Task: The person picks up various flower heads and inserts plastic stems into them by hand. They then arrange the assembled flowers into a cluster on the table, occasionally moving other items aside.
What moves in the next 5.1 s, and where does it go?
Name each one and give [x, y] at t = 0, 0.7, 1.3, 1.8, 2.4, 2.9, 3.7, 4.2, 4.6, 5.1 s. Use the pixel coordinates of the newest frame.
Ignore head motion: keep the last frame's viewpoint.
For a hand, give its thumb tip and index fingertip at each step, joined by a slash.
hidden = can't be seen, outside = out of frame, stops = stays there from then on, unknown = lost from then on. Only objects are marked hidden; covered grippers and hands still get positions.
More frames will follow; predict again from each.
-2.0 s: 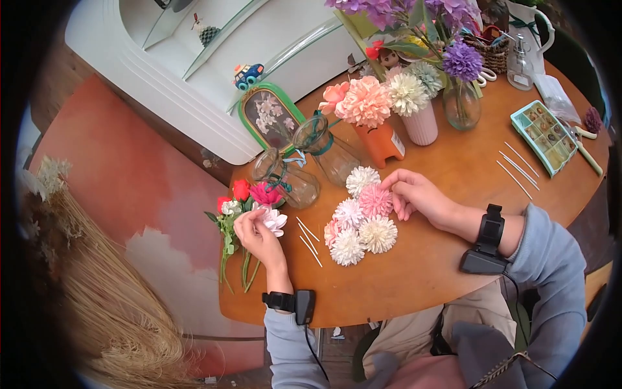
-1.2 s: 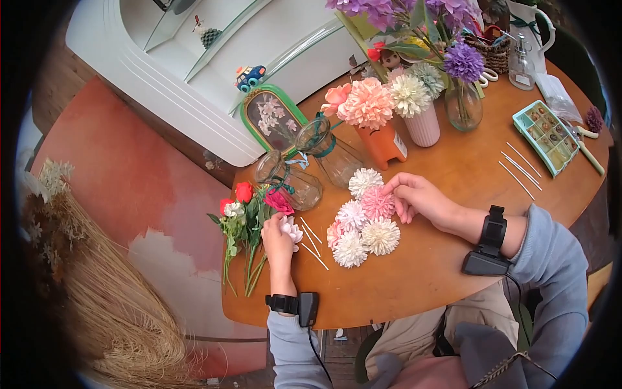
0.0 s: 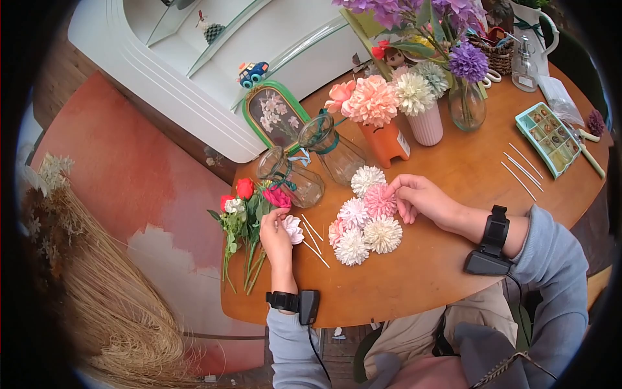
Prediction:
cream pompom flower head: [383, 234] [383, 234] [383, 234] [383, 234] [383, 234] [383, 234] [384, 250] stops
left hand: [279, 219]/[284, 210] [276, 207]/[274, 202] [294, 209]/[294, 204] [296, 211]/[297, 205] [299, 212]/[303, 208] [319, 216]/[318, 200] [335, 226]/[338, 217] [331, 221]/[334, 214] [331, 221]/[334, 215] [326, 218]/[330, 214]
right hand: [399, 193]/[388, 199] [398, 194]/[388, 199] [398, 194]/[388, 198] [399, 195]/[388, 198] [397, 194]/[388, 198] [396, 194]/[385, 188] [391, 207]/[391, 199] [395, 213]/[386, 205] [397, 211]/[388, 204] [401, 208]/[386, 203]

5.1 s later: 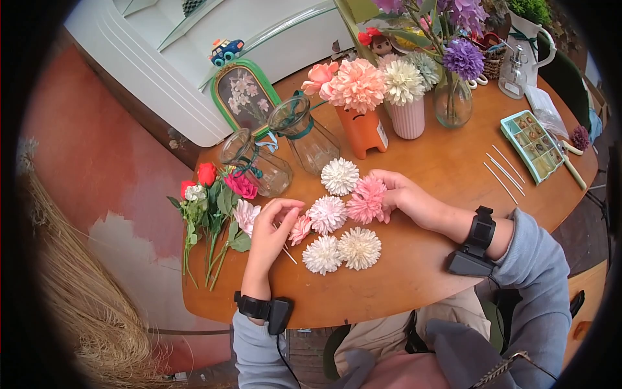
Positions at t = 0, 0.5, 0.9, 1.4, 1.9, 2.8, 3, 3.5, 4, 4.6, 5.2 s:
small pink rose head: [300, 229] [300, 229] [300, 229] [300, 229] [300, 229] [300, 229] [300, 229] [300, 229] [300, 229] [316, 237] [312, 238]
right hand: [379, 203]/[363, 196] [378, 190]/[372, 189] [380, 187]/[372, 187] [379, 188]/[372, 188] [376, 183]/[373, 187] [380, 187]/[374, 187] stops

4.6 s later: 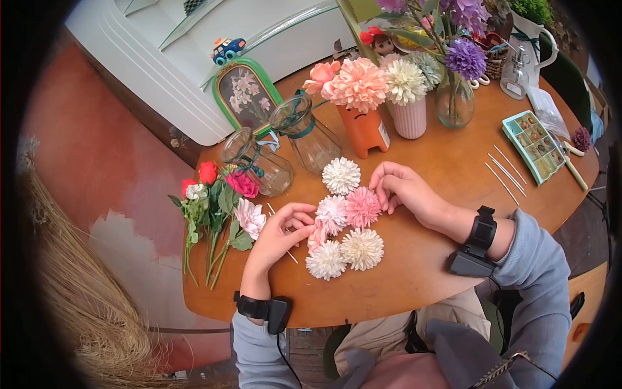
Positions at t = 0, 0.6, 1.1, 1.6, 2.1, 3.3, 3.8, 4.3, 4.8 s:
white pompom flower head: [327, 260] [327, 260] [327, 260] [327, 260] [327, 260] [318, 217] [331, 229] stops
small pink rose head: [317, 236] [313, 237] [302, 222] [296, 198] stops
white plastic stem: [293, 257] [293, 257] [293, 257] [286, 252] [278, 229] [352, 209] [353, 206] stops
left hand: [312, 226]/[314, 211] [289, 212]/[291, 207] [302, 234]/[300, 210] [273, 245]/[275, 239] [265, 240]/[261, 239] [305, 237]/[308, 225] [311, 240]/[311, 232] stops

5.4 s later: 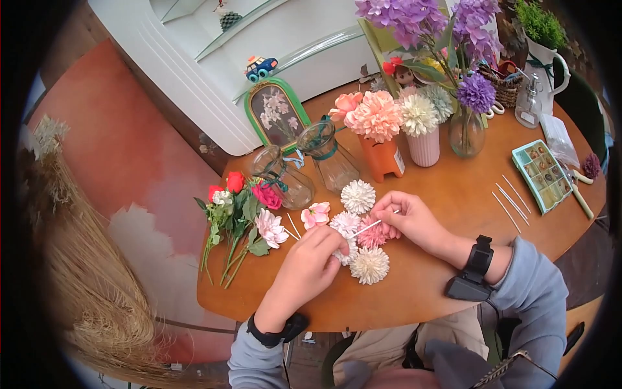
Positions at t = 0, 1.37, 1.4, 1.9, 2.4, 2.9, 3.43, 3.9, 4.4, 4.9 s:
white pompom flower head: [346, 250] [362, 234] [358, 228] [345, 213] [349, 207] [344, 203] [333, 206] [320, 205] stops
white plastic stem: [368, 227] [383, 215] [382, 213] [365, 213] [404, 220] stops
peach pompom flower head: [376, 116] [376, 116] [376, 116] [376, 116] [376, 116] [371, 118] [379, 73] [369, 171] [388, 195] [388, 195]
peach rose head: hidden hidden hidden hidden hidden hidden hidden hidden [318, 141] [341, 116]
white plastic stem: hidden hidden hidden hidden hidden hidden hidden [320, 218] [331, 210] [321, 209]
left hand: [333, 257]/[340, 250] [314, 201]/[331, 199] [314, 201]/[331, 198] [336, 221]/[333, 203] [334, 223]/[328, 197] [313, 210]/[318, 194] [300, 213]/[299, 195] [324, 226]/[341, 228] [332, 215]/[324, 197] [322, 212]/[319, 199]
right hand: [378, 215]/[375, 216] [388, 193]/[377, 198] [387, 193]/[377, 196] [373, 208]/[376, 211] [413, 181]/[406, 163] [369, 143]/[342, 106] [336, 115]/[310, 89] [324, 201]/[296, 188] [335, 160]/[306, 132] [340, 118]/[338, 107]

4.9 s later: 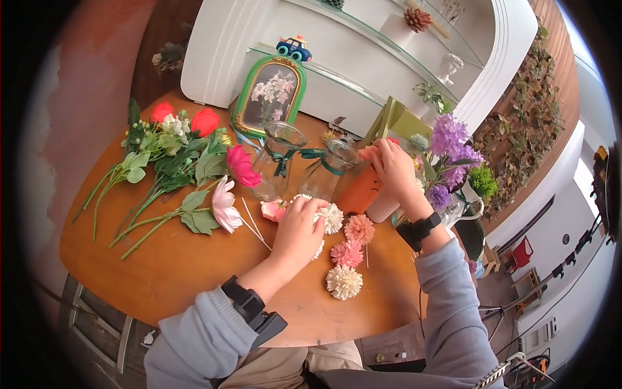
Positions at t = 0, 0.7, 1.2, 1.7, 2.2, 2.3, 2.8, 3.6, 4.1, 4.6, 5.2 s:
peach rose head: [375, 156] [374, 194] [388, 220] stops
peach rose head: [384, 165] [384, 165] [391, 170] [408, 147] [373, 214] [384, 201] [388, 203] [418, 251] stops
peach rose head: [366, 153] [366, 153] [366, 153] [366, 153] [366, 153] [366, 153] [366, 153] [366, 153] [409, 145] [387, 197] [398, 216]
white plastic stem: hidden [356, 222] [330, 228] hidden hidden hidden hidden hidden hidden hidden hidden
left hand: [320, 219]/[323, 205] [358, 230]/[363, 223] [329, 229]/[326, 220] [338, 218]/[338, 195] [361, 240]/[358, 245] [355, 232]/[351, 244] [353, 228]/[350, 245] [325, 221]/[328, 202] [333, 215]/[334, 189] [361, 225]/[366, 233] [349, 244]/[350, 250]
right hand: [374, 156]/[380, 149] [391, 192]/[400, 197] [391, 177]/[401, 162] [414, 158]/[419, 155] [392, 216]/[400, 215] [397, 207]/[407, 205] [385, 213]/[387, 193] [391, 203]/[400, 184] [418, 159]/[423, 153] [394, 206]/[406, 206] [401, 214]/[400, 207]

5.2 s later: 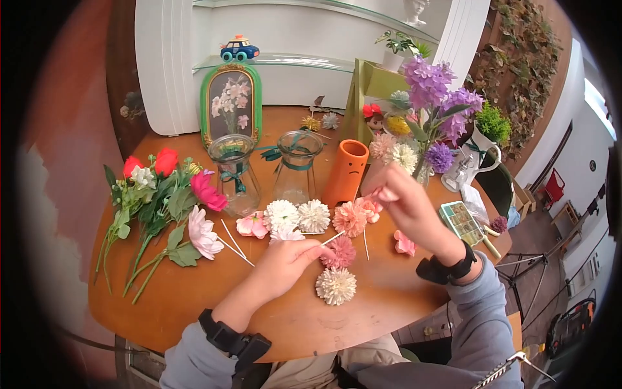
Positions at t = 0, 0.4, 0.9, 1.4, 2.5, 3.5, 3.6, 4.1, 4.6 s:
peach rose head: [369, 207] [399, 180] [404, 225] [404, 225] [404, 225] [404, 225] [404, 225] hidden hidden
bunch of cream, blush and green pompom flowers: [396, 155] [396, 155] [391, 150] [387, 146] [310, 228] [312, 227] [321, 222] [347, 216] [362, 214]
white plastic stem: [332, 238] [311, 239] [311, 261] [311, 261] hidden hidden hidden hidden hidden
left hand: [322, 250]/[329, 254] [303, 236]/[304, 214] [302, 235]/[303, 218] [300, 236]/[305, 223] [328, 254]/[323, 239] [326, 250]/[324, 269] [326, 248]/[324, 270] [315, 237]/[319, 257] [321, 244]/[320, 265]
right hand: [377, 203]/[371, 195] [392, 186]/[390, 156] [390, 169]/[377, 138] [383, 148]/[385, 140] [321, 230]/[323, 224] [329, 233]/[328, 223] [336, 222]/[337, 212] [373, 189]/[372, 174] [364, 217]/[358, 205]

